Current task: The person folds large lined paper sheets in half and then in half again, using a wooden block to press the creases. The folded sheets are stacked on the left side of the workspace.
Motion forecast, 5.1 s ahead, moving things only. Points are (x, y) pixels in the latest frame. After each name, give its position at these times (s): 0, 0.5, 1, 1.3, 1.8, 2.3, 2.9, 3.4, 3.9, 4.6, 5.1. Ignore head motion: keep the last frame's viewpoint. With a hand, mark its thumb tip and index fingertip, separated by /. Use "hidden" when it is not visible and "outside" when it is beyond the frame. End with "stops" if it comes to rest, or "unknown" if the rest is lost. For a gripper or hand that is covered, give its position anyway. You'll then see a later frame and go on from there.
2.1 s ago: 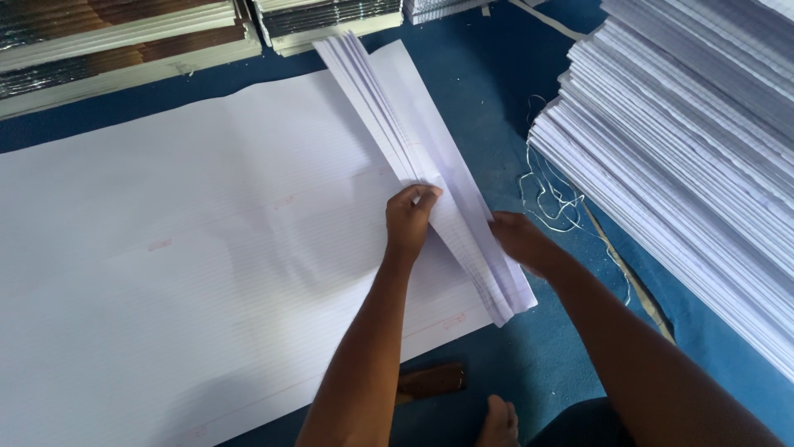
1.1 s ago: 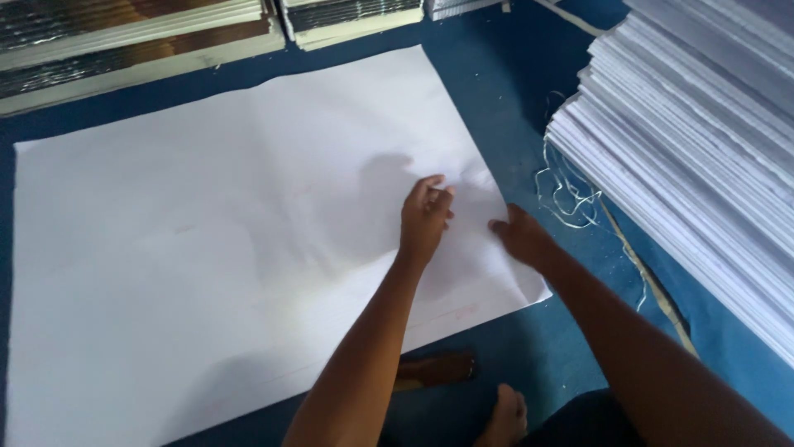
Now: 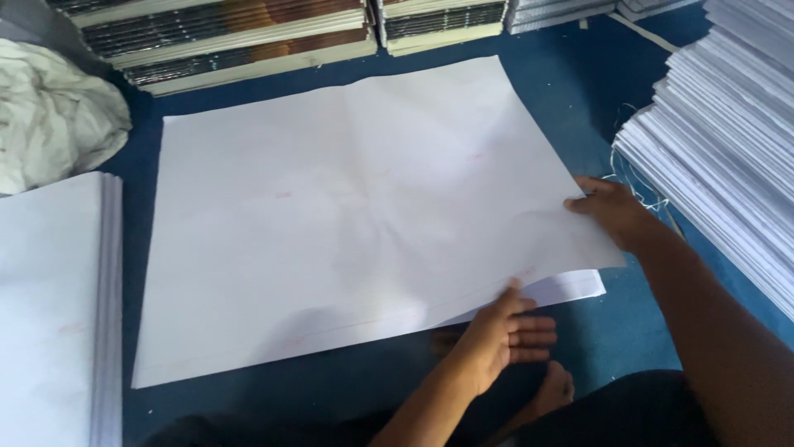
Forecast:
large lined paper sheets: (366, 209) (365, 205) (354, 201) (349, 195) (356, 193) (351, 193) (361, 189) (367, 188) (354, 185) (366, 190) (366, 194)
left hand: (511, 281)/(535, 307) (363, 306)/(370, 299) (229, 309)/(236, 300) (140, 307)/(145, 302) (141, 320)/(132, 317) (140, 318)/(121, 300) (150, 301)/(131, 287) (164, 229)/(130, 234) (146, 238)/(135, 240) (158, 203)/(138, 200) (177, 184)/(164, 196)
right hand: (566, 203)/(573, 184) (567, 195)/(575, 178) (564, 207)/(572, 185) (560, 207)/(569, 187) (554, 211)/(565, 194) (549, 208)/(557, 195) (564, 201)/(567, 186) (540, 144)/(555, 141) (534, 146)/(550, 129) (527, 120)/(551, 114) (508, 124)/(519, 123)

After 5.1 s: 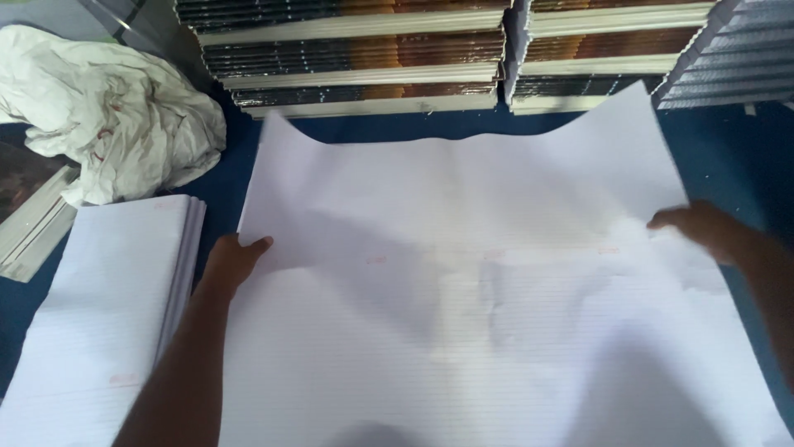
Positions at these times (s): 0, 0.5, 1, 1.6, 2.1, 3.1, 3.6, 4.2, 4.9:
large lined paper sheets: (465, 283) (462, 283) (476, 269) (505, 113) (545, 121) (492, 178) (488, 258) (474, 288) (470, 287)
left hand: (269, 241)/(252, 246) (261, 221)/(233, 221) (223, 209)/(208, 198) (75, 143)/(62, 124) (168, 238)/(151, 205) (55, 123)/(54, 118) (225, 173)/(194, 170) (272, 220)/(237, 208) (261, 268)/(240, 257)
right hand: (646, 228)/(657, 226) (662, 196)/(677, 188) (714, 148)/(718, 145) outside outside outside (740, 138)/(760, 141) (690, 199)/(717, 197) (697, 262)/(700, 259)

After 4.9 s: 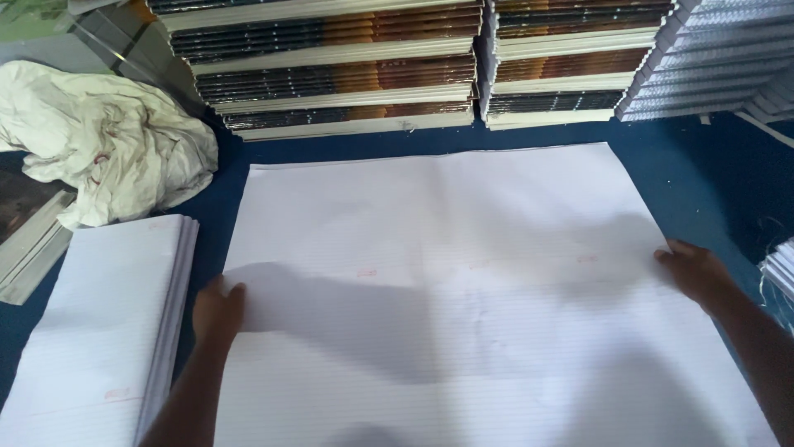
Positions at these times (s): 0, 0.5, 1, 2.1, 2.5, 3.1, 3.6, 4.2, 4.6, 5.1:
large lined paper sheets: (447, 292) (448, 292) (447, 293) (507, 294) (535, 293) (499, 296) (447, 294) (450, 291) (447, 286) (438, 288)
left hand: (239, 285)/(218, 275) (227, 304)/(216, 294) (230, 322)/(218, 307) (261, 318)/(251, 310) (300, 310)/(291, 302) (312, 310)/(306, 304) (310, 309)/(306, 296) (338, 291)/(331, 313) (348, 300)/(336, 300) (341, 305)/(323, 303)
right hand: (657, 255)/(661, 252) (671, 274)/(677, 276) (674, 293)/(678, 285) (778, 273)/(775, 290) (784, 254)/(787, 269) (595, 249)/(604, 251) (432, 260)/(444, 264) (343, 328)/(353, 331) (340, 323)/(344, 326) (526, 256)/(551, 267)

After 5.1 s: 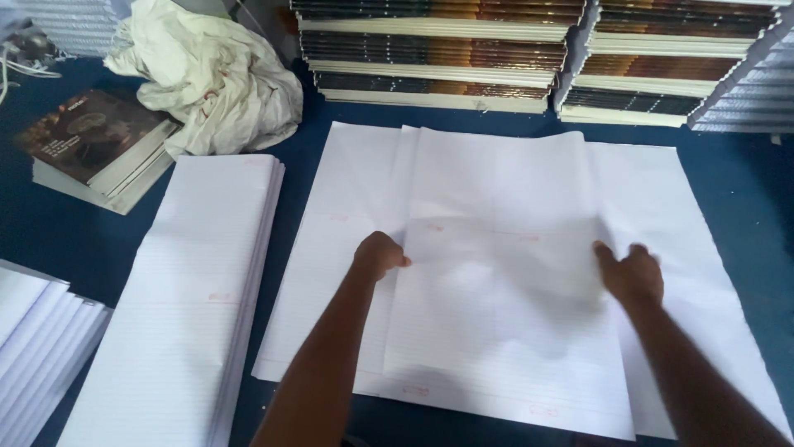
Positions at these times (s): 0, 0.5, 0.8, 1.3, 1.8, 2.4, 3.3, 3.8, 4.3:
large lined paper sheets: (502, 263) (495, 263) (492, 264) (491, 263) (485, 262) (482, 260) (478, 262) (484, 262) (485, 262)
left hand: (409, 263)/(391, 259) (400, 262)/(391, 262) (393, 257)/(386, 263) (393, 258)/(384, 263) (387, 258)/(372, 252) (384, 259)/(371, 254) (378, 257)/(368, 260) (378, 254)/(375, 238) (421, 277)/(401, 257)
right hand: (596, 247)/(617, 263) (591, 249)/(597, 254) (557, 262)/(590, 261) (581, 249)/(565, 264) (573, 254)/(584, 255) (568, 255)/(586, 251) (562, 261)/(587, 237) (568, 265)/(593, 241) (545, 272)/(572, 241)

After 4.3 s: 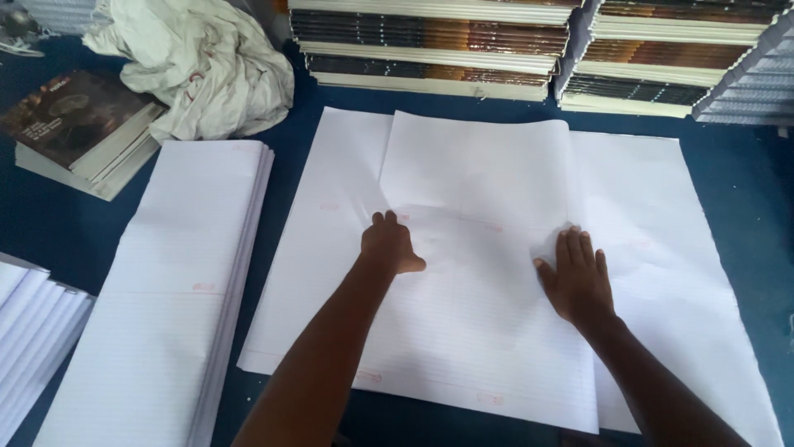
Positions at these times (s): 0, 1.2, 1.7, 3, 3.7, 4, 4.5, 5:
large lined paper sheets: (478, 252) (478, 251) (477, 249) (471, 250) (469, 240) (472, 238) (472, 236) (475, 230)
dark wooden block: (588, 440) (588, 440) outside (579, 273) (564, 205) (561, 188) (563, 157) (563, 134)
left hand: (412, 267)/(393, 247) (430, 288)/(412, 217) (429, 288)/(411, 217) (424, 290)/(421, 214) stops
right hand: (539, 263)/(567, 232) outside/(623, 421) outside/(604, 442) (595, 282)/(573, 250) (576, 213)/(562, 183) (573, 196)/(563, 167) (571, 163)/(563, 135) (570, 141)/(565, 115)

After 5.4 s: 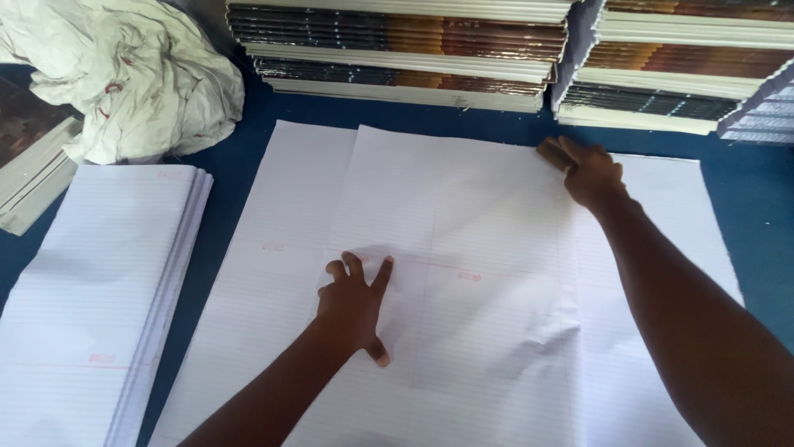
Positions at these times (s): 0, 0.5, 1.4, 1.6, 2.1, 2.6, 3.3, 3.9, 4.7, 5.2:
large lined paper sheets: (447, 286) (446, 290) (451, 300) stops
dark wooden block: (563, 159) (564, 203) (568, 299) (567, 303) (569, 307) (565, 358) outside outside outside (572, 337)
left hand: (380, 369)/(384, 257) (380, 367)/(384, 257) (388, 359)/(425, 282) (392, 360)/(436, 292) (417, 411)/(434, 294) stops
right hand: (569, 167)/(561, 137) (571, 215)/(560, 181) (582, 311)/(561, 273) (582, 316)/(562, 278) (586, 322)/(563, 282) (583, 371)/(558, 332) outside/(552, 425) outside outside/(556, 435) (588, 355)/(569, 317)

